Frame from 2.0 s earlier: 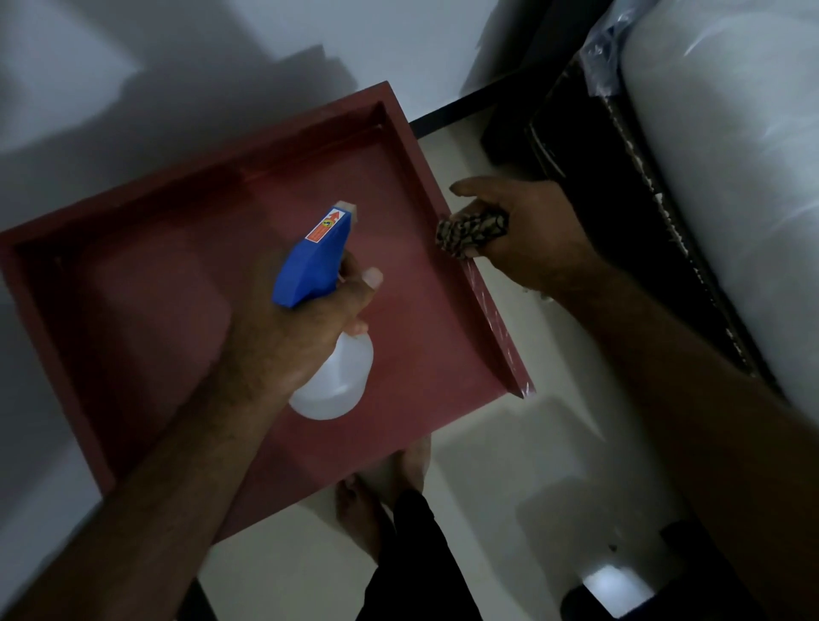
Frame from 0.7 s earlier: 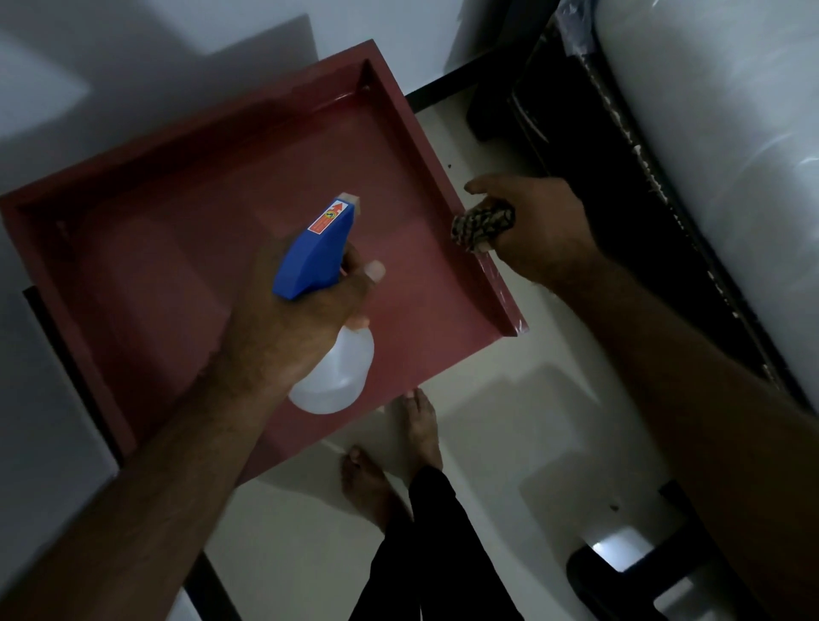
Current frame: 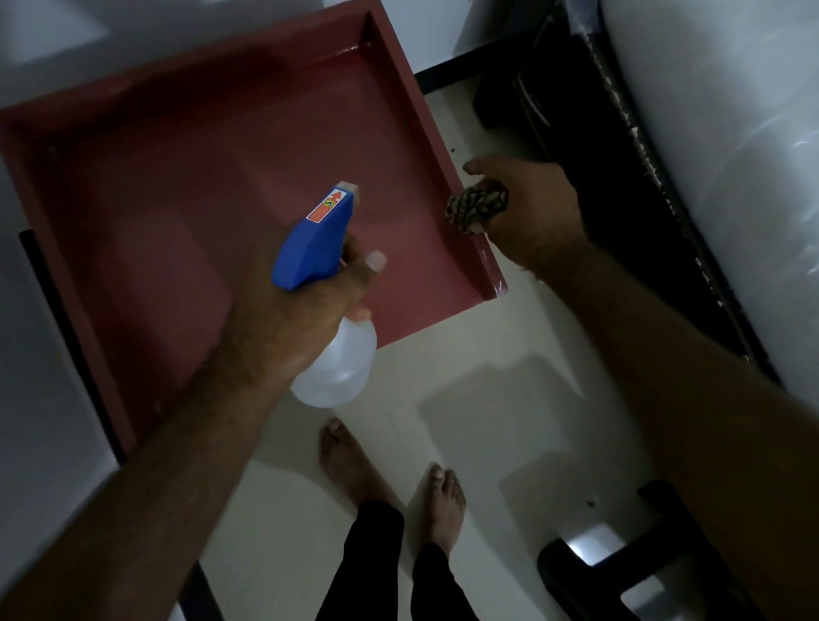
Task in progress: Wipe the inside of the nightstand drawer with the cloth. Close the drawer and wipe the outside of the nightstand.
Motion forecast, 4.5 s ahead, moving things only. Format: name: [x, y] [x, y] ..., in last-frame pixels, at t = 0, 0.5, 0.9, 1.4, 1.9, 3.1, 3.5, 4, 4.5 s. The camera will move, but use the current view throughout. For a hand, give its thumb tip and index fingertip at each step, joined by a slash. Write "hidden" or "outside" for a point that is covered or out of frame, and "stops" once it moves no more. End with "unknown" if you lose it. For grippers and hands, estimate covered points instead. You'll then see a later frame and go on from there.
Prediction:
spray bottle with blue head: [326, 297] [357, 361] [369, 392] [400, 425] [366, 524] [277, 593] [276, 559] [251, 515] [243, 542]
checkered cloth: [476, 206] [492, 241] [510, 279] [526, 301] [513, 426] [376, 482] [358, 459] [304, 458] [264, 458]
left hand: [376, 260]/[351, 266] [401, 317]/[396, 335] [427, 348]/[392, 352] [455, 379]/[427, 388] [414, 479]/[388, 463] [283, 556]/[282, 557] [275, 525]/[277, 526] [248, 496]/[256, 492] [233, 513]/[241, 527]
right hand: [484, 224]/[474, 165] [500, 258]/[486, 200] [523, 292]/[505, 237] [540, 319]/[524, 261] [495, 414]/[526, 368] [363, 478]/[370, 446] [348, 454]/[350, 423] [289, 451]/[292, 443] [249, 466]/[251, 440]

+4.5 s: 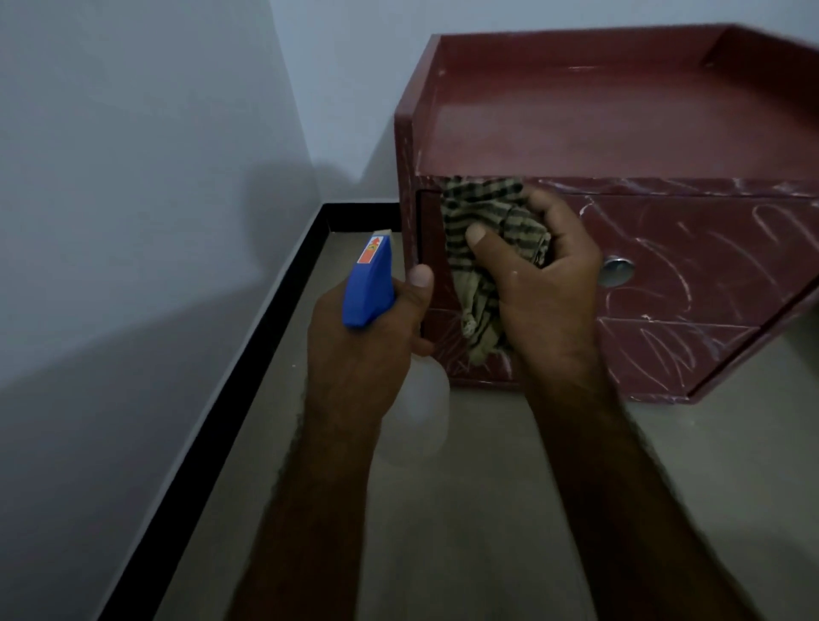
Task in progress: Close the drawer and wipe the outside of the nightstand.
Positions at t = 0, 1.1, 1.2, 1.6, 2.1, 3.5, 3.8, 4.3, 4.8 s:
spray bottle with blue head: [390, 343] [404, 360] [399, 357] [353, 354] [335, 347] [329, 343] [339, 347] [377, 346] [440, 353]
checkered cloth: [488, 256] [596, 257] [583, 251] [477, 201] [432, 200] [459, 209] [455, 213] [531, 213] [593, 213]
left hand: [426, 263]/[426, 283] [439, 282]/[426, 311] [431, 277]/[418, 308] [386, 267]/[375, 299] [364, 266]/[355, 304] [361, 263]/[352, 302] [371, 268]/[363, 304] [413, 268]/[400, 301] [490, 271]/[463, 309]
right hand: [476, 234]/[501, 203] [586, 226]/[627, 197] [559, 225]/[597, 193] [485, 215]/[492, 165] [439, 206]/[444, 159] [465, 219]/[486, 167] [463, 223]/[483, 166] [536, 232]/[569, 164] [592, 235]/[638, 165]

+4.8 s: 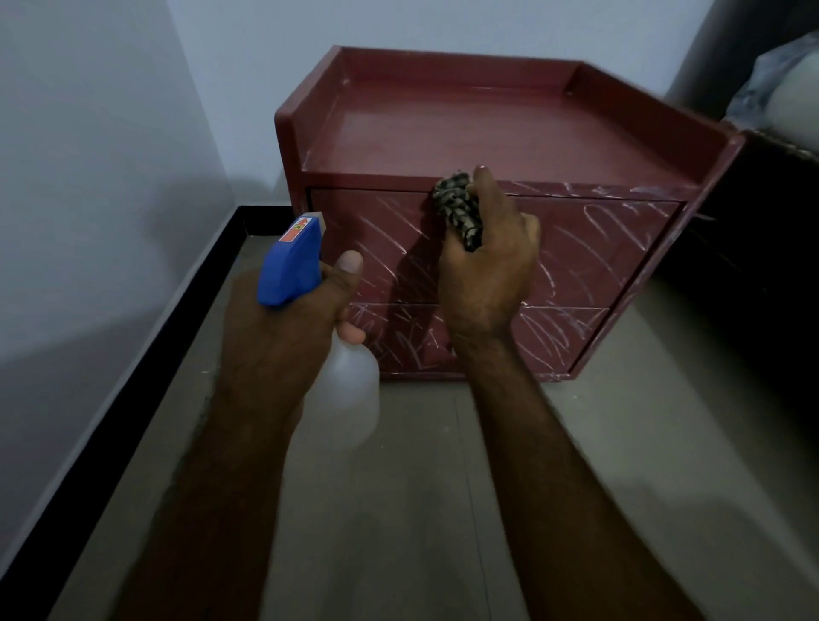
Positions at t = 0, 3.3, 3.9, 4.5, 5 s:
spray bottle with blue head: [315, 330] [356, 344] [413, 337] [445, 317] [463, 299]
checkered cloth: [458, 210] [551, 222] [552, 268] [542, 230] [555, 229]
left hand: [351, 254]/[340, 293] [403, 268]/[405, 288] [464, 267]/[456, 291] [502, 268]/[475, 291] [517, 242]/[497, 264]
right hand: [460, 229]/[488, 170] [534, 207]/[608, 174] [552, 247]/[618, 233] [535, 221]/[598, 201] [560, 219]/[628, 198]

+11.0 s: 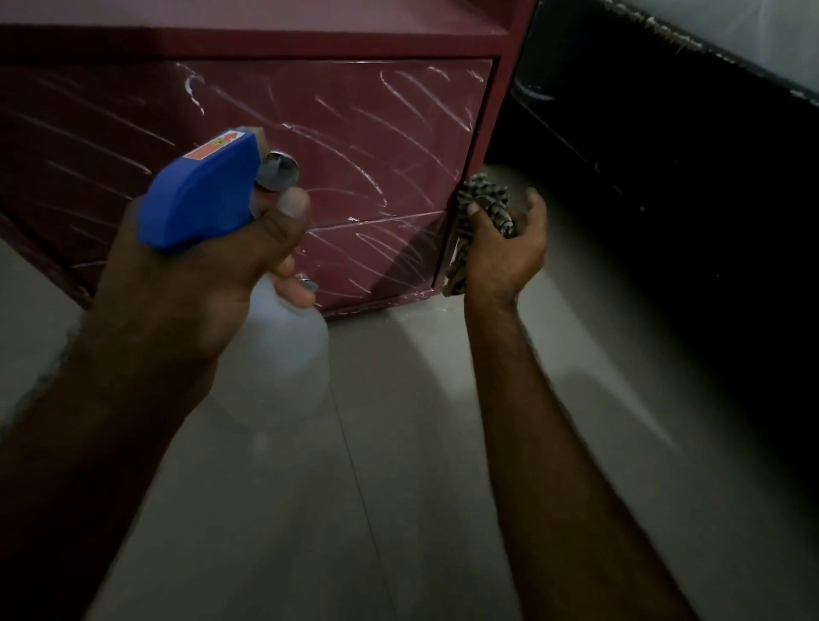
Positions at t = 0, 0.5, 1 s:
checkered cloth: [481, 215] [468, 240] [462, 264]
right hand: [473, 207]/[529, 193] [463, 233]/[513, 216] [460, 257]/[503, 237]

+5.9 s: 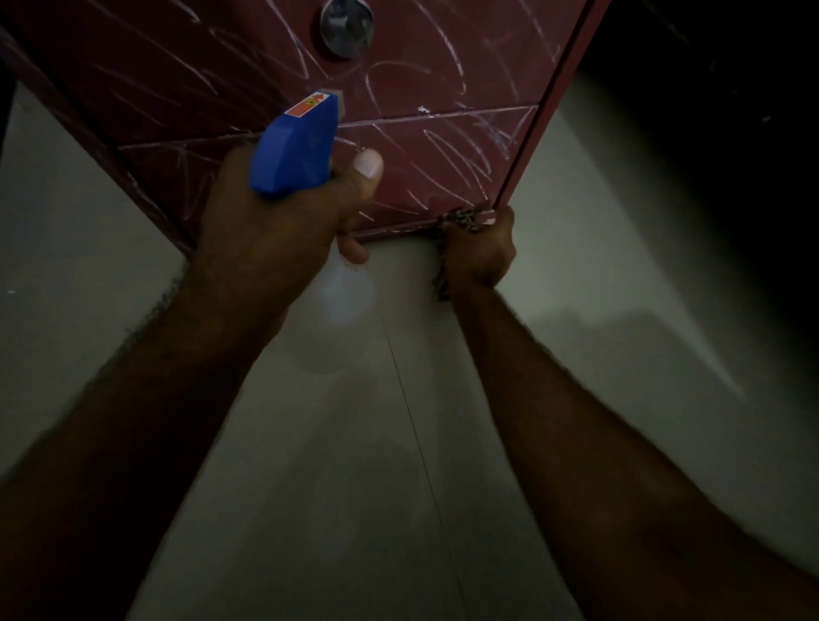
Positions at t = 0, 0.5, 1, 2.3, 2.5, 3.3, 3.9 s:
spray bottle with blue head: [312, 228] [290, 237] [267, 260] [267, 293] [253, 283] [216, 293] [192, 288]
checkered cloth: [456, 230] [453, 236] [451, 242] [440, 255] [427, 255] [415, 253] [376, 259]
left hand: [379, 156]/[360, 193] [348, 166]/[339, 185] [323, 182]/[301, 192] [310, 224]/[291, 254] [292, 216]/[277, 242] [253, 221]/[239, 252] [229, 215]/[216, 243]

